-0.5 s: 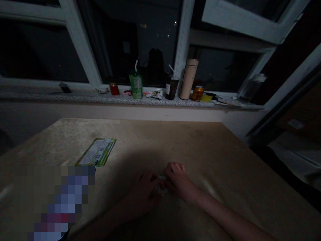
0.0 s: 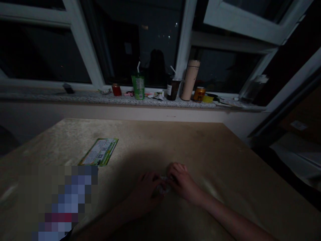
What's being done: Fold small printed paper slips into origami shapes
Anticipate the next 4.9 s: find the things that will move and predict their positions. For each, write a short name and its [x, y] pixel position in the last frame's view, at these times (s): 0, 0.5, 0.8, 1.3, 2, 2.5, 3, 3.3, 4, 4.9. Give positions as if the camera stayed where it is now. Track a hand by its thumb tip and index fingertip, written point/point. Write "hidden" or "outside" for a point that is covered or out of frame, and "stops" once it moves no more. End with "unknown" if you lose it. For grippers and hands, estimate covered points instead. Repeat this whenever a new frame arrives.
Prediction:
small folded printed paper slip: [165, 184] [167, 182] [166, 183] [166, 184] [167, 185] [164, 180] [164, 180] [166, 175] stops
left hand: [160, 194]/[166, 190] [161, 193]/[166, 189] [158, 197]/[166, 185] [160, 195]/[166, 185] [160, 196]/[166, 187] [161, 198]/[168, 188] [165, 226]/[171, 193] [164, 220]/[169, 188] [166, 223]/[166, 185] [167, 225]/[167, 185]
right hand: [168, 179]/[168, 179] [171, 211]/[159, 195] [173, 213]/[162, 195] [172, 212]/[163, 196] [179, 193]/[172, 189] [180, 197]/[170, 189] [178, 197]/[169, 188] [179, 196]/[170, 188] [177, 203]/[167, 184] [179, 197]/[174, 188]

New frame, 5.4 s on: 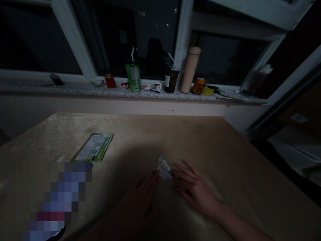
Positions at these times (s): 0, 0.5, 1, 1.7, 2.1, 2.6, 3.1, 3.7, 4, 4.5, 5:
small folded printed paper slip: [164, 169] [164, 173] [166, 181] [162, 180] [162, 179] [161, 181] [161, 180] [159, 178] stops
left hand: [160, 210]/[163, 179] [157, 200]/[159, 174] [153, 188]/[166, 177] [157, 189]/[162, 179] [157, 180]/[161, 176] [156, 176]/[159, 176] [156, 173]/[159, 173] [169, 229]/[170, 188] [170, 230]/[170, 185] [170, 225]/[168, 182] [172, 224]/[169, 183]
right hand: [176, 189]/[171, 184] [174, 200]/[165, 191] [173, 191]/[165, 181] [170, 185]/[166, 185] [167, 184]/[168, 181] [167, 177]/[167, 177] [166, 177]/[166, 175] [168, 177]/[166, 176] [169, 177]/[166, 176] [169, 177]/[166, 176] [172, 192]/[162, 181]

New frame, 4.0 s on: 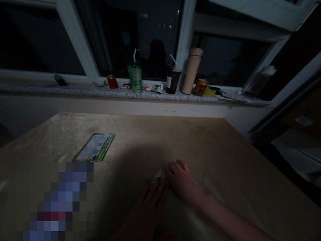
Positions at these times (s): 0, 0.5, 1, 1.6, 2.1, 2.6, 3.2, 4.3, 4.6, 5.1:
small folded printed paper slip: [159, 177] [160, 178] [161, 177] [162, 179] [162, 180] [160, 181] [162, 181] [165, 180] stops
left hand: [170, 232]/[171, 187] [170, 227]/[169, 183] [171, 227]/[169, 184] [158, 221]/[162, 185] [155, 216]/[159, 184] [146, 214]/[153, 185] [144, 216]/[152, 187] [160, 225]/[165, 185] [161, 228]/[166, 185] [158, 223]/[165, 184]
right hand: [170, 178]/[166, 177] [169, 179]/[166, 177] [172, 194]/[162, 182] [176, 198]/[166, 182] [177, 200]/[167, 182] [177, 199]/[167, 182] [178, 193]/[170, 185] [180, 191]/[172, 186] [180, 191]/[172, 186] [171, 186]/[165, 176]

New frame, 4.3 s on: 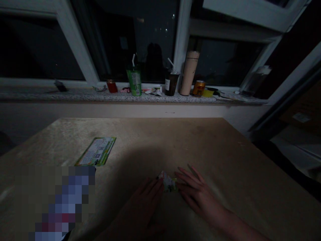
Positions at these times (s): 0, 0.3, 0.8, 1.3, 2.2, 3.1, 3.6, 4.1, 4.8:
left hand: [164, 228]/[168, 187] [165, 230]/[168, 187] [162, 226]/[168, 186] [157, 186]/[161, 172] [153, 184]/[160, 181] [149, 185]/[161, 186] [158, 199]/[169, 191] [161, 217]/[173, 189] [167, 222]/[176, 189]
right hand: [183, 192]/[174, 188] [183, 192]/[174, 188] [173, 187]/[167, 178] [172, 185]/[166, 176] [174, 181]/[172, 180] [174, 189]/[172, 187] [174, 190]/[173, 188] [173, 185]/[175, 184] [175, 183]/[174, 177]

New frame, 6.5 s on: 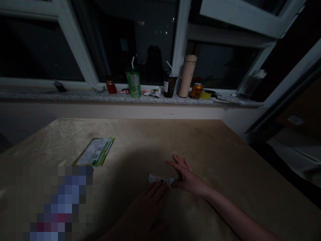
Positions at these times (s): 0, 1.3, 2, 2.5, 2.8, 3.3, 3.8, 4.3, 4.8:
left hand: [164, 226]/[172, 190] [162, 225]/[172, 195] [149, 193]/[157, 188] [150, 192]/[157, 188] [153, 192]/[157, 190] [154, 188]/[157, 187] [153, 186]/[155, 187] [153, 184]/[157, 183] [152, 184]/[157, 184]
right hand: [172, 186]/[167, 163] [172, 181]/[166, 163] [168, 182]/[164, 173] [165, 189]/[162, 189] [166, 189]/[160, 186] [165, 190]/[162, 192] [162, 197]/[155, 196] [162, 195]/[155, 194] [163, 201]/[154, 193]

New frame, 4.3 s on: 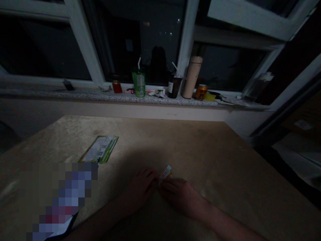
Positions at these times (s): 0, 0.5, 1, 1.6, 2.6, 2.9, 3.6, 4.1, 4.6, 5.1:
small folded printed paper slip: [165, 175] [165, 175] [164, 176] [165, 176] [164, 176] [163, 177] [163, 183] [166, 182] stops
left hand: [156, 183]/[160, 182] [154, 183]/[159, 183] [154, 186]/[159, 183] [152, 186]/[159, 184] [147, 189]/[159, 184] [152, 186]/[160, 181] [157, 191]/[165, 178] [155, 192]/[161, 182] [158, 192]/[164, 185] [156, 185]/[162, 186]
right hand: [164, 195]/[157, 193] [165, 201]/[157, 192] [165, 201]/[156, 192] [163, 199]/[157, 193] [165, 198]/[159, 194] [166, 196]/[159, 193] [166, 198]/[162, 196] [174, 180]/[174, 181] [171, 180]/[173, 184] [170, 189]/[170, 186]

